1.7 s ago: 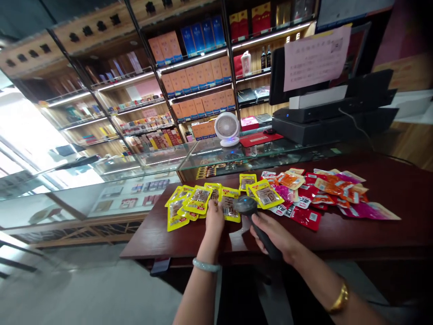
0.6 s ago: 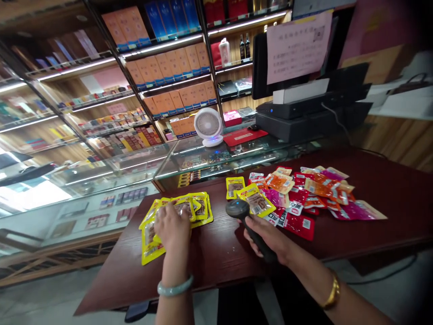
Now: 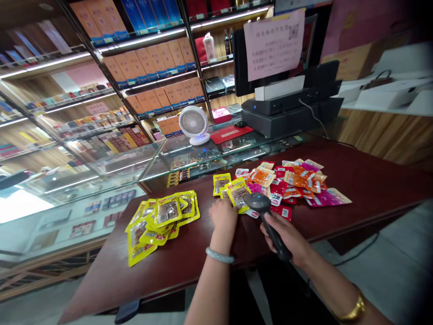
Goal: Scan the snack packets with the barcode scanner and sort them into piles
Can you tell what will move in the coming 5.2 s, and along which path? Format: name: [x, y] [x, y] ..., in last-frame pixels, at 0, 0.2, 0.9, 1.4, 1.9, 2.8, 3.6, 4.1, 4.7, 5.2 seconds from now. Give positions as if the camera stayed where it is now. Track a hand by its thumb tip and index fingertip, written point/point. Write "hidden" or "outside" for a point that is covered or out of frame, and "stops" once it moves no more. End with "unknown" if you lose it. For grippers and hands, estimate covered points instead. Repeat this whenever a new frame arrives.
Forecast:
black barcode scanner: [267, 219] [269, 224] [235, 247] [250, 233] [260, 223] [248, 221] [251, 220] [234, 225] [253, 230] [280, 227]
yellow snack packet: [239, 194] [237, 199] [200, 214] [194, 215] [198, 220] [198, 220] hidden hidden hidden hidden
yellow snack packet: [229, 194] [229, 194] [229, 194] [229, 194] [230, 204] [197, 207] hidden hidden hidden hidden
yellow snack packet: [221, 184] [221, 184] [221, 184] [221, 184] [221, 184] [221, 184] [224, 182] [212, 195] [190, 211] [216, 206]
left hand: [237, 207]/[229, 206] [230, 207]/[228, 205] [193, 221]/[193, 220] [212, 212]/[210, 215] [226, 212]/[221, 207] [190, 217]/[183, 212] [214, 186]/[212, 187] [201, 205]/[203, 204] [181, 207]/[174, 209] [249, 193]/[244, 184]
right hand: [264, 213]/[267, 223] [265, 217]/[267, 226] [232, 239]/[235, 249] [247, 227]/[247, 234] [258, 215]/[259, 226] [247, 211]/[241, 220] [250, 210]/[245, 218] [233, 216]/[229, 224] [252, 220]/[249, 228] [279, 218]/[276, 230]

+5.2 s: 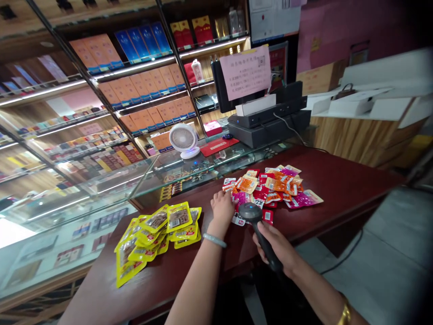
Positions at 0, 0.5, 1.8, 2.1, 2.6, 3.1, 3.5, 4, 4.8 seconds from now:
black barcode scanner: [258, 230] [256, 224] [249, 227] [251, 227] [243, 234] [255, 230] [266, 228] [263, 233] [262, 229]
magenta snack packet: [241, 199] [230, 210] [208, 201] stops
orange snack packet: hidden [231, 194] [229, 195] [225, 198] [213, 217] [206, 219] [215, 217] stops
red and white snack packet: hidden [240, 225] [240, 225] [240, 225] [240, 225] [240, 225] [242, 223] [234, 225] [220, 217]
left hand: [235, 201]/[230, 194] [230, 216]/[219, 210] [229, 200]/[222, 204] [220, 202]/[218, 201] [210, 212]/[210, 211] [205, 224]/[201, 209] [235, 221]/[225, 222] [234, 229]/[225, 224] [227, 213]/[218, 210]
right hand: [257, 222]/[256, 234] [254, 217]/[255, 228] [249, 219]/[247, 230] [251, 219]/[250, 232] [243, 226]/[244, 238] [257, 223]/[253, 232] [268, 222]/[261, 227] [263, 225]/[259, 234] [261, 221]/[259, 232]

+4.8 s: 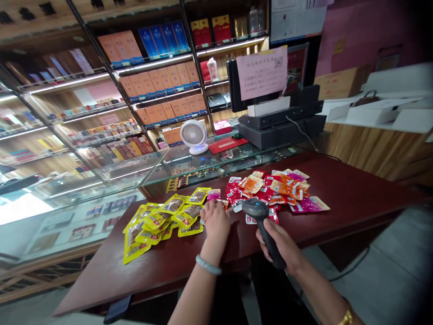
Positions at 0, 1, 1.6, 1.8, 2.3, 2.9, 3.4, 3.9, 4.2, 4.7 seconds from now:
black barcode scanner: [262, 227] [241, 196] [249, 189] [254, 189] [249, 190] [237, 191] [258, 191] [253, 191] [241, 193] [248, 188]
red and white snack packet: [234, 196] [224, 195] [208, 200] [205, 201] [205, 201] hidden hidden hidden hidden hidden
red and white snack packet: hidden hidden [231, 188] [233, 188] [227, 186] [204, 194] [204, 201] [204, 201] [204, 201] hidden
orange snack packet: hidden hidden hidden hidden hidden [227, 193] [239, 189] [235, 188] [223, 193] [207, 201]
left hand: [230, 209]/[222, 205] [224, 198]/[217, 195] [218, 196]/[213, 190] [235, 189]/[226, 189] [229, 190]/[221, 189] [204, 199]/[197, 193] [234, 193]/[228, 190] [234, 195]/[226, 190] [226, 198]/[217, 192] [207, 198]/[203, 192]
right hand: [263, 219]/[259, 230] [239, 187]/[240, 197] [247, 180]/[248, 190] [252, 181]/[253, 190] [246, 181]/[248, 191] [235, 183]/[238, 194] [256, 183]/[257, 192] [250, 181]/[254, 192] [238, 184]/[241, 193] [245, 181]/[249, 190]

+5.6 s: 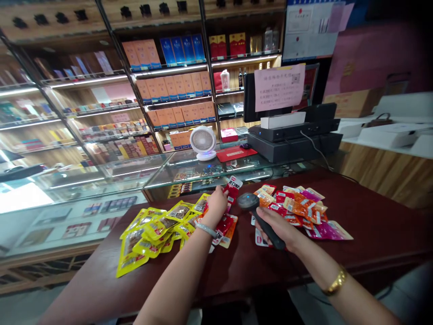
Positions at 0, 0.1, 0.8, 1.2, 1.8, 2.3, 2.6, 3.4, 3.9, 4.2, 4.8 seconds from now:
black barcode scanner: [258, 217] [251, 219] [261, 237] [290, 235] [276, 228] [257, 235] [263, 232] [281, 215] [266, 224] [281, 231] [289, 238]
red and white snack packet: [232, 190] [227, 194] [207, 209] [214, 208] [214, 208] hidden hidden hidden hidden hidden hidden
orange snack packet: [264, 199] [264, 199] [264, 199] [263, 200] [247, 216] [212, 214] [219, 213] [210, 217] hidden hidden hidden
orange snack packet: hidden hidden hidden hidden hidden [261, 197] [261, 197] [253, 197] [221, 204] [217, 211] [218, 213]
left hand: [227, 191]/[223, 191] [221, 194]/[219, 195] [206, 209]/[203, 206] [259, 205]/[248, 201] [244, 222]/[234, 213] [210, 222]/[204, 209] [218, 217]/[212, 204] [248, 206]/[241, 198] [219, 213]/[213, 201] [219, 212]/[217, 203] [261, 221]/[248, 212]
right hand: [255, 207]/[257, 217] [248, 210]/[249, 218] [258, 226]/[259, 235] [287, 224]/[285, 234] [274, 218]/[273, 228] [255, 224]/[253, 233] [261, 221]/[259, 230] [279, 206]/[279, 216] [265, 215]/[265, 226] [279, 221]/[279, 233] [288, 228]/[286, 239]

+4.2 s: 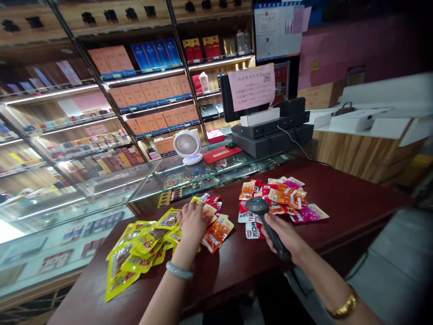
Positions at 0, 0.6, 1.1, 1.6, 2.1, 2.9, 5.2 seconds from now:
black barcode scanner: [266, 223] [273, 228] [258, 218] [246, 219] [265, 210] [243, 223] [252, 260]
red and white snack packet: [245, 213] [247, 210] [236, 217] [199, 216] [205, 215] hidden hidden
orange snack packet: [247, 190] [247, 190] [247, 190] [247, 190] [243, 188] [222, 225] [204, 222]
left hand: [208, 215]/[205, 206] [250, 216]/[237, 210] [235, 217]/[228, 213] [198, 218]/[192, 213] [243, 199]/[233, 196] [219, 229]/[212, 224] unknown
right hand: [263, 214]/[265, 225] [271, 219]/[271, 230] [257, 209]/[256, 219] [245, 210]/[243, 217] [258, 210]/[261, 212] [239, 225]/[243, 230] [247, 264]/[251, 265]

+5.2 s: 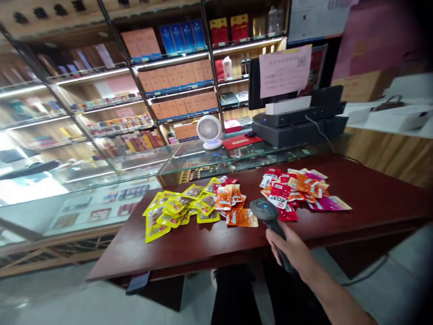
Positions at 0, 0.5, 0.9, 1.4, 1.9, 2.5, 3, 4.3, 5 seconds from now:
black barcode scanner: [272, 227] [293, 224] [315, 217] [320, 218] [312, 214] [301, 215] [319, 219] [308, 224] [291, 198]
red and white snack packet: [279, 195] [279, 195] [279, 195] [283, 190] [272, 198] [244, 200] [230, 193] hidden hidden
red and white snack packet: [285, 214] [285, 214] [285, 214] [285, 214] [285, 214] [285, 214] [283, 207] [263, 214] [263, 214]
orange snack packet: hidden hidden hidden hidden hidden [274, 191] [274, 191] [273, 189] [258, 189]
right hand: [268, 228]/[270, 231] [287, 223]/[291, 231] [308, 220]/[310, 225] [312, 216]/[312, 220] [307, 213]/[304, 217] [297, 215]/[297, 221] [313, 217]/[311, 223] [306, 222]/[302, 226] [289, 192]/[285, 199]

